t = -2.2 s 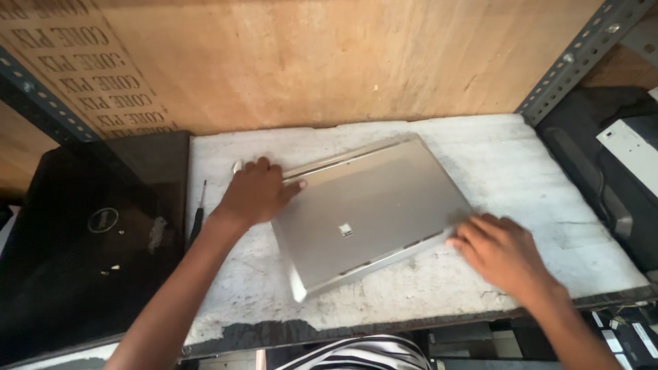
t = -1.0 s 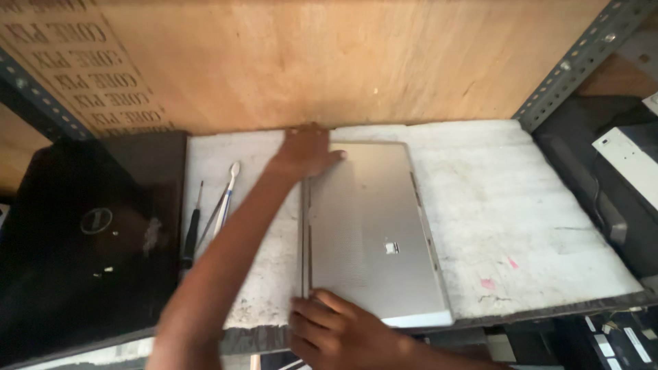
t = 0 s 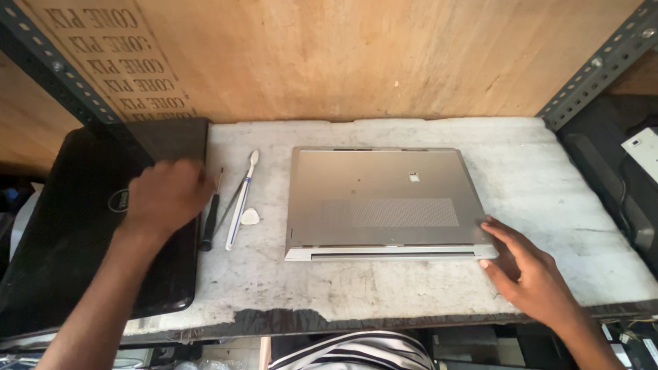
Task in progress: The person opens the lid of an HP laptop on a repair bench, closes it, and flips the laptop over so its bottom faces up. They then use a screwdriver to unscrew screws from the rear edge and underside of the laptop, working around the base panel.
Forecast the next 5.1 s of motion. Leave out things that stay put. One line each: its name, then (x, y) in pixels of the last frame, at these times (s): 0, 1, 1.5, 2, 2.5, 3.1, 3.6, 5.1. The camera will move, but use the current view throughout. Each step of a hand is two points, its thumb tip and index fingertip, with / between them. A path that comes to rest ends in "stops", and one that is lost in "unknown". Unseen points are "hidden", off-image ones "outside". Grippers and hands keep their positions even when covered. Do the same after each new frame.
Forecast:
black-handled screwdriver: (212, 214) (338, 153) (432, 208) (596, 207) (554, 213) (532, 211) (523, 212) (518, 210)
left hand: (212, 184)/(199, 186) (323, 161)/(319, 160) (406, 236)/(401, 225) (412, 265)/(412, 224) (408, 259)/(409, 219) stops
right hand: (483, 262)/(484, 225) (471, 222)/(467, 168) (468, 188)/(470, 174) (637, 209)/(657, 206) (565, 207)/(583, 194) (533, 210)/(550, 197) (521, 207)/(543, 197) (511, 205)/(531, 197)

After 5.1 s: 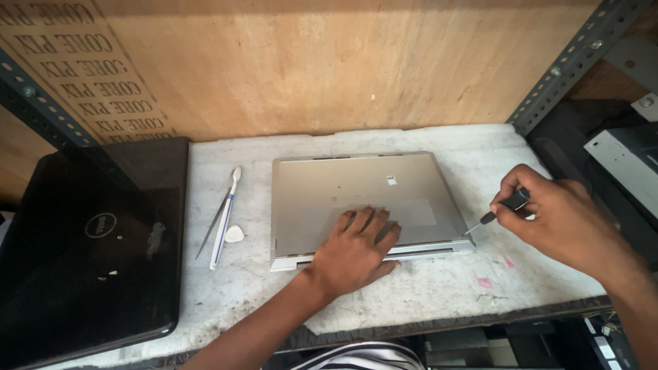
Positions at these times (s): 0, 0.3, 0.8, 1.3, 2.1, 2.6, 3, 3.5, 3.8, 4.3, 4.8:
black-handled screwdriver: (496, 213) (496, 211) (492, 213) (488, 211) (489, 212) (535, 164) (547, 159) (510, 211) (506, 210) (500, 213) (499, 210)
left hand: (395, 265)/(393, 226) (396, 264)/(397, 225) (395, 264)/(401, 227) (390, 260)/(398, 230) (477, 227)/(485, 221) (418, 150)/(437, 156) (402, 147)/(419, 156) (413, 158)/(424, 166) (414, 159)/(424, 166) (421, 168)/(430, 171) (486, 222)/(493, 214)
right hand: (490, 208)/(508, 199) (491, 208)/(511, 201) (486, 198)/(508, 197) (483, 204)/(507, 195) (483, 199)/(504, 193) (564, 147)/(577, 163) (583, 143)/(595, 155) (510, 203)/(527, 200) (515, 208)/(523, 200) (499, 208)/(518, 201) (494, 209)/(501, 196)

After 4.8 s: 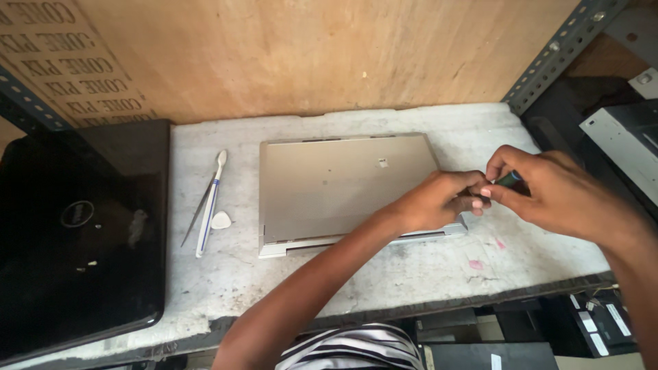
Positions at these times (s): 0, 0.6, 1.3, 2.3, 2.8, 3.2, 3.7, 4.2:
left hand: (479, 204)/(486, 196) (488, 206)/(478, 191) (485, 210)/(475, 191) (483, 212)/(485, 198) (485, 212)/(478, 184) (486, 210)/(472, 191) (483, 208)/(480, 198) (481, 213)/(478, 191)

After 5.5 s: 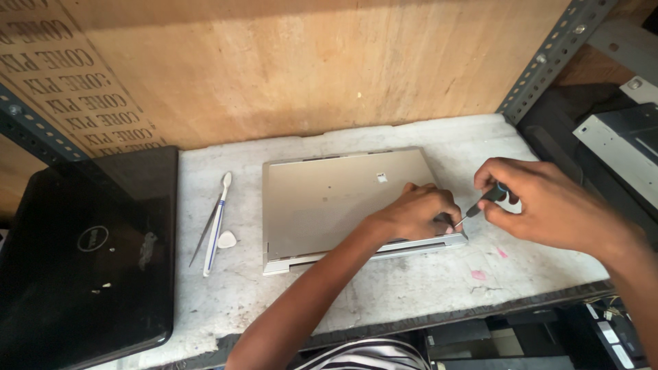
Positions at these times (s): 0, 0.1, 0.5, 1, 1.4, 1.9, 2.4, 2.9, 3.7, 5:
black-handled screwdriver: (480, 207) (480, 205) (481, 205) (485, 205) (543, 172) (535, 159) (502, 166) (541, 197) (504, 211) (483, 211)
right hand: (477, 209)/(480, 186) (472, 208)/(487, 181) (478, 210)/(481, 185) (487, 201)/(496, 186) (555, 158)/(580, 154) (552, 147)/(572, 145) (520, 155)/(531, 161) (545, 180)/(564, 186) (512, 206)/(523, 196) (483, 221)/(492, 197)

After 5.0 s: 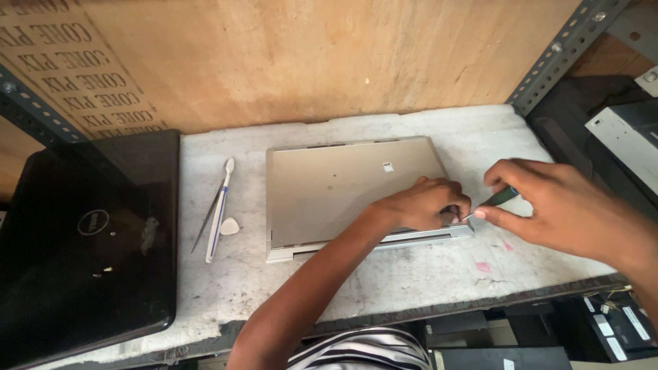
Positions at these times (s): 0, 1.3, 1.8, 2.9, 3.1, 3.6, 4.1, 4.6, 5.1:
black-handled screwdriver: (488, 203) (523, 150) (540, 189) (508, 216) (506, 213) (492, 212) stops
left hand: (450, 220)/(459, 222) (448, 228)/(472, 211) (445, 220)/(456, 217) (454, 219)/(457, 221) (453, 218)/(457, 220) (454, 218)/(457, 221) (450, 217)/(457, 219) (453, 222)/(461, 221) (457, 224)/(462, 222)
right hand: (488, 214)/(497, 190) (545, 148)/(556, 148) (562, 190)/(576, 181) (522, 220)/(530, 207) (519, 219)/(529, 207) (491, 219)/(509, 199) (488, 218)/(490, 199) (497, 229)/(504, 201) (493, 217)/(498, 194)

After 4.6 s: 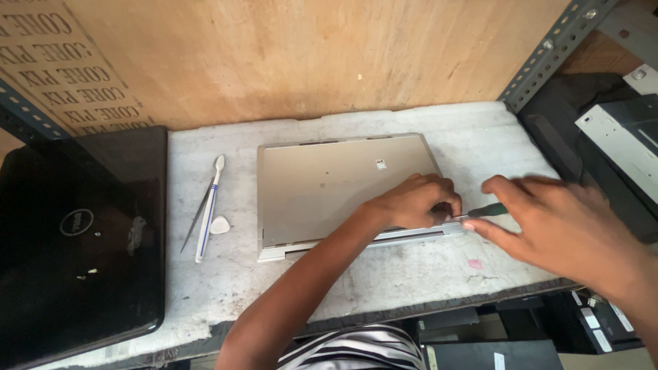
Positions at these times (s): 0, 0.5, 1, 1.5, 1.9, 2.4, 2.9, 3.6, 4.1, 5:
black-handled screwdriver: (483, 211) (479, 209) (482, 204) (541, 145) (484, 161) (473, 165) (477, 170) (484, 164) (414, 177) (383, 199)
left hand: (445, 219)/(453, 218) (449, 221)/(454, 219) (450, 221)/(454, 220) (440, 203)/(442, 199) (253, 179)/(252, 171) (123, 155)/(119, 150) (127, 146)/(127, 137) (112, 131)/(122, 118) (363, 204)/(375, 183) (378, 223)/(382, 207)
right hand: (488, 226)/(495, 198) (484, 214)/(490, 191) (483, 208)/(483, 183) (552, 146)/(564, 128) (498, 153)/(507, 145) (488, 159)/(495, 152) (494, 165)/(500, 158) (500, 161)/(513, 158) (424, 175)/(430, 161) (375, 220)/(384, 189)

